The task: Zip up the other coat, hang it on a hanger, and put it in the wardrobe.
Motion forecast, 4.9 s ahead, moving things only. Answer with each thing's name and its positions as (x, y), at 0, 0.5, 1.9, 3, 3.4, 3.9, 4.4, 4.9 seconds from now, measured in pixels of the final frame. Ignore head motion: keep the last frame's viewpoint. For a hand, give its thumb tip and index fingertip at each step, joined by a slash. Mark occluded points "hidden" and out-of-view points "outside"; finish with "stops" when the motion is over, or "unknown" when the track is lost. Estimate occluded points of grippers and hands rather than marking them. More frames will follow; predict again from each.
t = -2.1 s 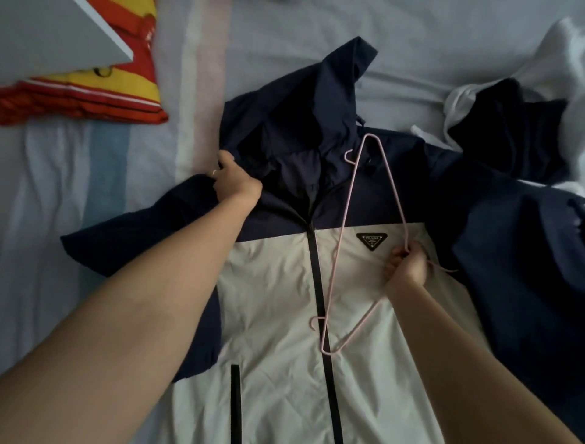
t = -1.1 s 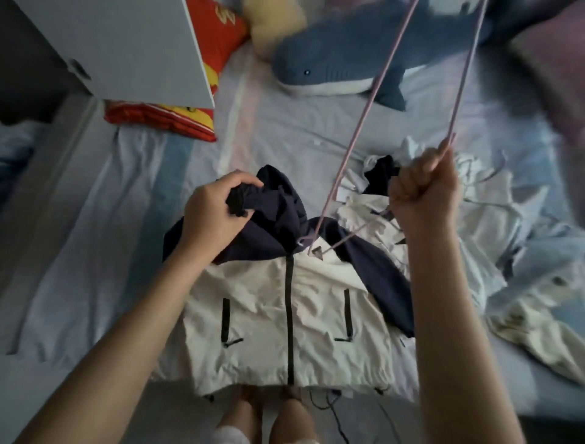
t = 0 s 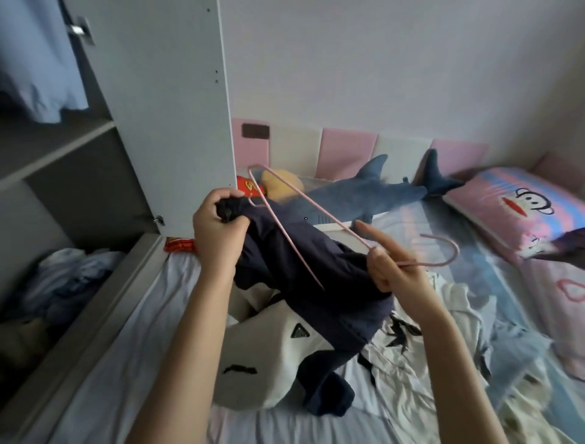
navy and cream hooded jacket: (292, 316) (304, 337) (310, 356) (339, 343) (351, 340) (360, 354) (366, 301) (357, 316)
pink wire hanger: (343, 247) (354, 290) (315, 284) (373, 249) (377, 262) (395, 256) (427, 214) (439, 234)
left hand: (238, 221)/(242, 194) (254, 246)/(265, 215) (261, 240)/(275, 217) (325, 273)/(321, 278) (312, 264)/(307, 269) (291, 353)/(288, 335) (263, 250)/(258, 231) (228, 241)/(239, 238)
right hand: (374, 243)/(356, 233) (382, 295)/(362, 289) (317, 285)/(306, 289) (365, 210)/(365, 223) (374, 249)/(378, 257) (385, 225)/(385, 241) (401, 180)/(400, 194) (430, 202)/(425, 222)

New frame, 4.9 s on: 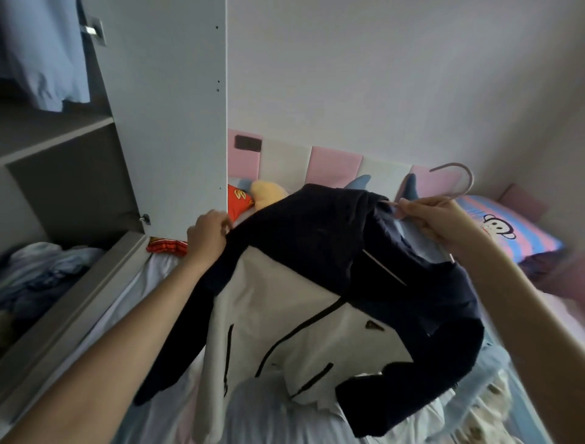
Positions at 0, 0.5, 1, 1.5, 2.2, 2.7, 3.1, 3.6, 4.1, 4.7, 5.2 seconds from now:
navy and cream hooded jacket: (334, 302) (348, 319) (353, 319) (358, 308) (356, 323) (365, 362) (361, 368) (355, 361) (366, 348) (367, 359) (358, 350)
pink wire hanger: (407, 229) (379, 243) (391, 239) (390, 238) (396, 246) (404, 258) (396, 255) (391, 254) (396, 262) (398, 274) (400, 279)
left hand: (218, 230)/(228, 228) (326, 242)/(310, 226) (313, 267)/(309, 242) (379, 329)/(399, 319) (396, 323)/(414, 319) (400, 343)/(432, 336) (421, 358)/(415, 351) (419, 333)/(393, 337) (391, 383)/(383, 333) (354, 353)/(341, 331) (343, 262)/(327, 235)
right hand: (401, 201)/(396, 217) (368, 211)/(365, 227) (383, 206)/(383, 219) (382, 205)/(380, 214) (390, 212)/(388, 219) (399, 229)/(396, 230) (393, 223)/(388, 227) (388, 231)/(391, 229) (390, 227)/(385, 232) (384, 240)/(380, 245) (384, 244)/(380, 260)

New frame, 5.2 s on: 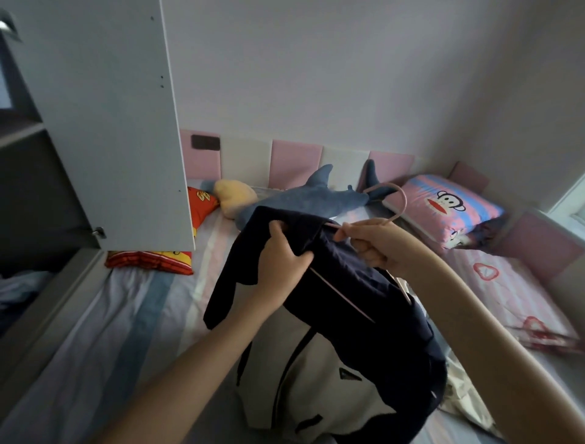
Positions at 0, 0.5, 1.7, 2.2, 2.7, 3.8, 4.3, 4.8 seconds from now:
navy and cream hooded jacket: (329, 330) (319, 313) (269, 239) (244, 139) (170, 125) (110, 125) (36, 33) outside
pink wire hanger: (361, 256) (357, 233) (307, 144) (245, 85) (143, 58) (86, 67) outside outside
left hand: (308, 248)/(289, 224) (294, 259)/(283, 226) (166, 180)/(163, 156) (240, 136)/(217, 130) (156, 139)/(153, 135) (40, 90)/outside outside outside
right hand: (343, 226)/(341, 240) (347, 207)/(348, 221) (295, 120)/(295, 130) (229, 87)/(230, 85) (122, 47)/(119, 54) (62, 52)/(61, 58) outside outside

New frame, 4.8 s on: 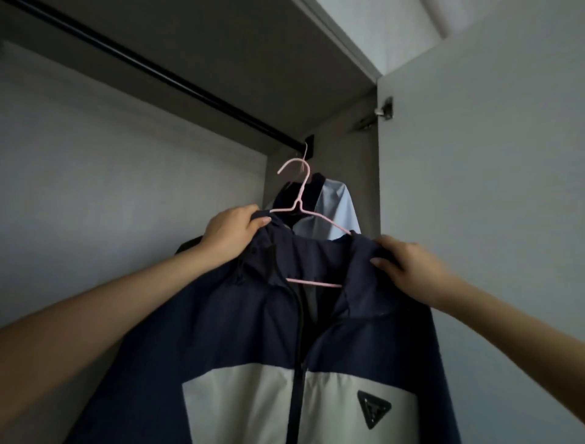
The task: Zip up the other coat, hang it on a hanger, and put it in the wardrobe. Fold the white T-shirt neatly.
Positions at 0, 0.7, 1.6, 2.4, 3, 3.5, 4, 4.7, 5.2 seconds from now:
navy and cream hooded jacket: (297, 352) (188, 244) (188, 258) (155, 263) hidden hidden hidden hidden hidden
pink wire hanger: (303, 233) (252, 140) (241, 162) (236, 164) (234, 170) hidden hidden hidden hidden
left hand: (268, 217)/(255, 225) (209, 191)/(204, 170) (252, 217)/(249, 200) (240, 227)/(245, 241) (253, 403)/(262, 370) outside outside unknown
right hand: (376, 263)/(378, 256) (305, 134)/(313, 130) (295, 165)/(303, 156) (265, 171)/(255, 152) (266, 416)/(278, 384) outside outside unknown

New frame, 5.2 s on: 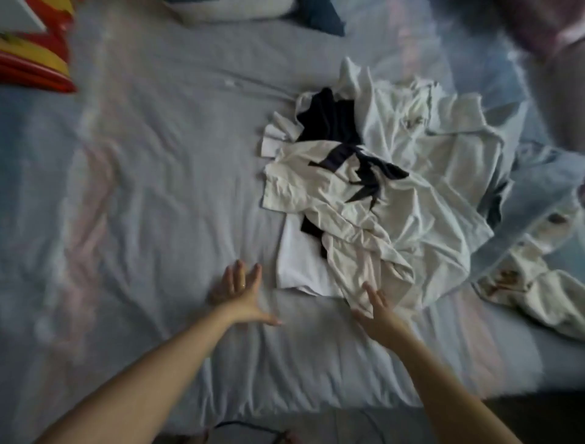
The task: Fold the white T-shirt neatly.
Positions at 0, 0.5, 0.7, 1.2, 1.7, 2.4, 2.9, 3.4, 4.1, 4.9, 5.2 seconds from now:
white T-shirt with black R logo: (375, 220) (379, 235) (362, 257) outside hidden hidden hidden hidden hidden hidden hidden
left hand: (280, 325)/(256, 261) (287, 344)/(261, 270) (284, 344)/(259, 275) (324, 392)/(315, 331) unknown
right hand: (344, 309)/(368, 284) (364, 290)/(367, 293) (309, 376)/(315, 381) outside unknown

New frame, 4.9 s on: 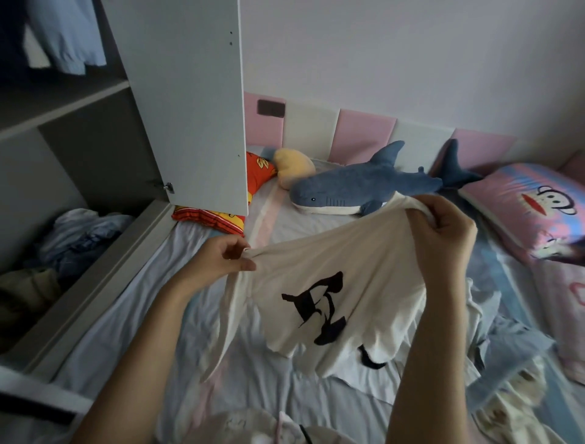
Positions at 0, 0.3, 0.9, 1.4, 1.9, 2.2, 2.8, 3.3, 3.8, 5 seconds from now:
white T-shirt with black R logo: (334, 293) (363, 302) (387, 314) (362, 333) (361, 317) (337, 324) (331, 336) (325, 292) (331, 262) (313, 196)
left hand: (256, 266)/(252, 257) (259, 254)/(254, 251) (364, 347)/(361, 310) (286, 290)/(280, 286) (270, 277)/(257, 284) (265, 257)/(253, 262) (253, 257)/(253, 251) (224, 211)/(231, 210) (223, 193)/(227, 190) (219, 100)/(225, 99)
right hand: (414, 215)/(407, 207) (423, 222)/(413, 206) (441, 234)/(433, 217) (455, 252)/(461, 244) (447, 246)/(448, 236) (447, 253)/(436, 241) (438, 266)/(434, 263) (429, 250)/(426, 252) (466, 227)/(459, 237) (431, 155)/(434, 149)

